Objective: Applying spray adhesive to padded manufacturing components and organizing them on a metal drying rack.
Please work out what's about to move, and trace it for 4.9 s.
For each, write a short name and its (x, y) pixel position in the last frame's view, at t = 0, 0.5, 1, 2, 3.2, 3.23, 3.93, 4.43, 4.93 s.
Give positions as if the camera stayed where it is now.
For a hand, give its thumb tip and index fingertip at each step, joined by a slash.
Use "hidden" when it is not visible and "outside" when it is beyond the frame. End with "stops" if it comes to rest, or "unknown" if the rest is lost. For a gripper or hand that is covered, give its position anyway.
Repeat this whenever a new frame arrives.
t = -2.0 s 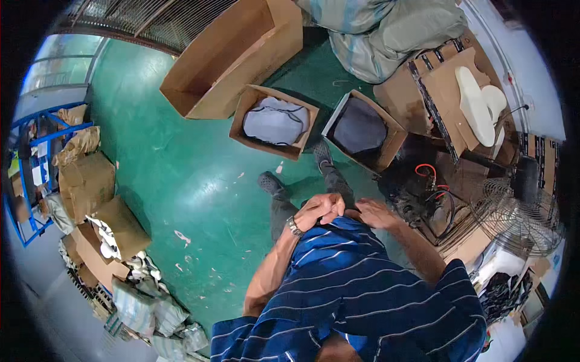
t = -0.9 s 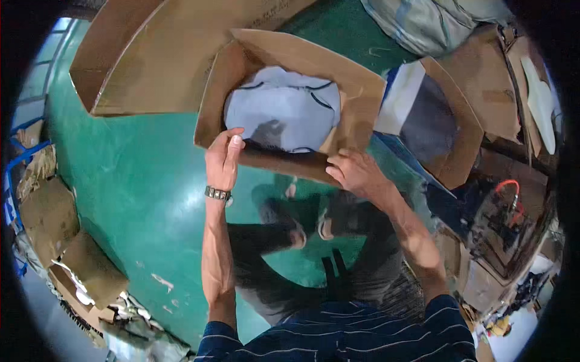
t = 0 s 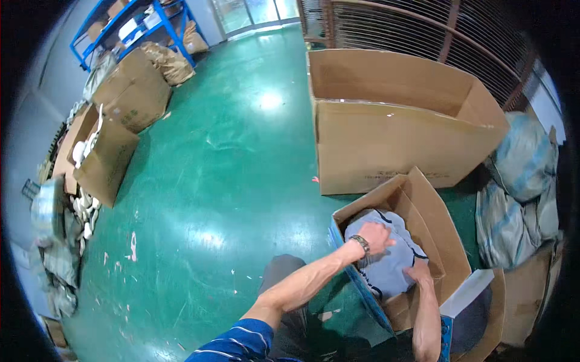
left hand: (394, 242)/(383, 237) (402, 245)/(390, 236) (399, 245)/(386, 238) (397, 247)/(384, 239) (381, 227)/(370, 221) (380, 222)/(369, 217) (380, 204)/(369, 207) (381, 206)/(367, 213) (383, 210)/(373, 210)
right hand: (403, 270)/(413, 259) (404, 276)/(420, 266) (405, 277)/(418, 272) (403, 272)/(418, 268) (399, 273)/(410, 270) (399, 272)/(410, 269) (402, 271)/(412, 268) (392, 276)/(398, 265) (388, 271)/(393, 259)

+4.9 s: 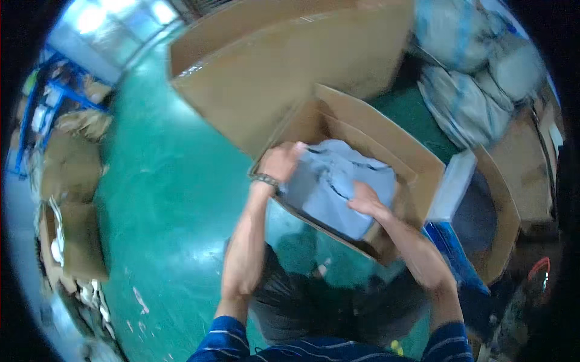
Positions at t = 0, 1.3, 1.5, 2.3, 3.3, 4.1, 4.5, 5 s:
stack of gray padded saddle covers: (333, 190) (342, 209) (342, 213) (347, 210) hidden hidden hidden hidden
left hand: (299, 146)/(294, 151) (343, 168)/(339, 136) (340, 166)/(346, 143) (311, 159)/(315, 143) unknown
right hand: (349, 204)/(350, 189) (352, 200)/(349, 182) (348, 206)/(346, 189) (352, 226)/(353, 209) unknown

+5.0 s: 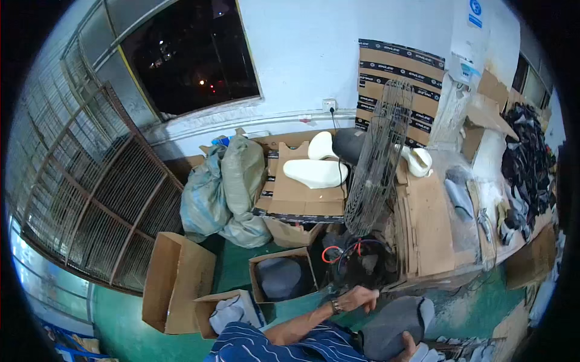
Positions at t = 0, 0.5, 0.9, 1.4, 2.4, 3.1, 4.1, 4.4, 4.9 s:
stack of gray padded saddle covers: (397, 328) (434, 296) (460, 266) (491, 265) (510, 295) (528, 247) (512, 225) (514, 220) (509, 225)
left hand: (376, 292)/(375, 304) (390, 275)/(395, 290) (454, 273)/(458, 268) (481, 267)/(480, 261) (522, 284)/(518, 286) (531, 233)/(526, 235) (503, 233)/(503, 230) (507, 222)/(507, 219) (502, 234)/(502, 230)
right hand: (404, 335)/(407, 325) (451, 307)/(447, 301) (482, 274)/(473, 269) (508, 278)/(502, 272) (502, 324)/(502, 317) (535, 254)/(530, 250) (520, 227)/(516, 225) (521, 219)/(517, 216) (518, 225)/(514, 224)

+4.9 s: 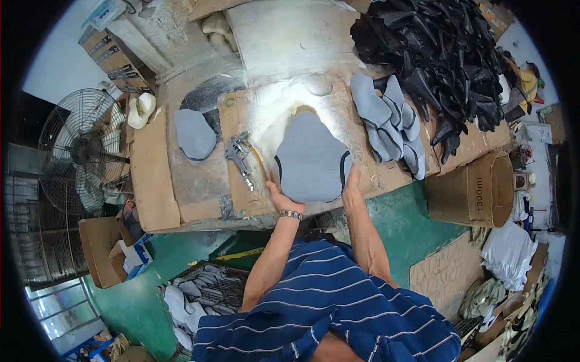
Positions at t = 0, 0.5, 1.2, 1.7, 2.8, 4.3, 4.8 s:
stack of gray padded saddle covers: (311, 158) (313, 156) (309, 149) (314, 148) (309, 141) (309, 135) (306, 137)
left hand: (267, 181)/(284, 168) (304, 181)/(276, 166) (307, 187)/(327, 159) (321, 188)/(333, 154) (312, 177)/(320, 139) (315, 188)/(316, 138) (300, 186)/(309, 147)
right hand: (350, 156)/(341, 152) (349, 155)/(341, 153) (348, 153)/(337, 150) (347, 161)/(339, 155) (291, 184)/(290, 174) (332, 162)/(335, 151) (328, 159)/(328, 147)

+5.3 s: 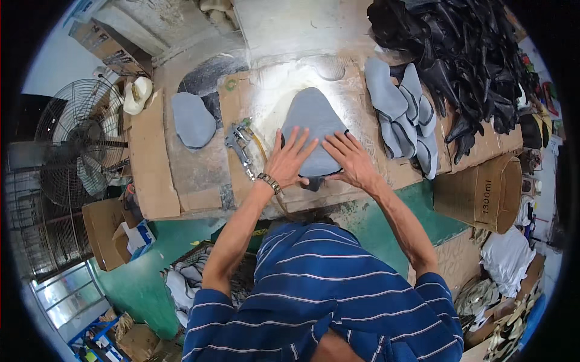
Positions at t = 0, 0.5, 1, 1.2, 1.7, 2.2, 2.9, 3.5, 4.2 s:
metal spray gun with hoses: (240, 146) (240, 146) (240, 146) (240, 146) (240, 146) (240, 146) (240, 146) (239, 141) (235, 169)
left hand: (306, 184)/(316, 140) (304, 178)/(315, 141) (292, 174)/(313, 142) (295, 166)/(318, 134) (298, 167)/(318, 134) (256, 172)/(246, 162) (252, 195)/(248, 187) (240, 218)/(236, 212) (236, 223)/(233, 216)
right hand: (330, 180)/(326, 142) (328, 167)/(319, 142) (319, 178)/(316, 142) (324, 167)/(320, 135) (310, 169)/(311, 132) (312, 166)/(313, 133) (304, 167)/(301, 132) (248, 160)/(249, 139) (244, 182)/(250, 176)

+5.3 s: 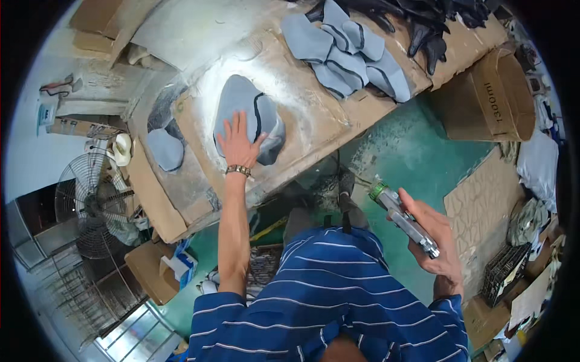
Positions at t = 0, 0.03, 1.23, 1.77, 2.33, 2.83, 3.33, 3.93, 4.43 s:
metal spray gun with hoses: (403, 217) (406, 217) (313, 278) (217, 305) (186, 327) (190, 340) (235, 356) (358, 339) (437, 283)
left hand: (267, 135)/(242, 113) (268, 135)/(243, 111) (268, 233)/(260, 228) (271, 233)/(266, 228) (268, 234)/(264, 229) (272, 238)/(269, 232) (275, 237)/(272, 234) (287, 237)/(284, 235) (284, 240)/(282, 237)
right hand: (412, 242)/(401, 188) (414, 242)/(404, 188) (350, 281)/(320, 230) (251, 315)/(230, 268) (217, 331)/(192, 303) (222, 342)/(193, 325) (268, 355)/(245, 343) (374, 329)/(364, 315) (432, 284)/(435, 254)

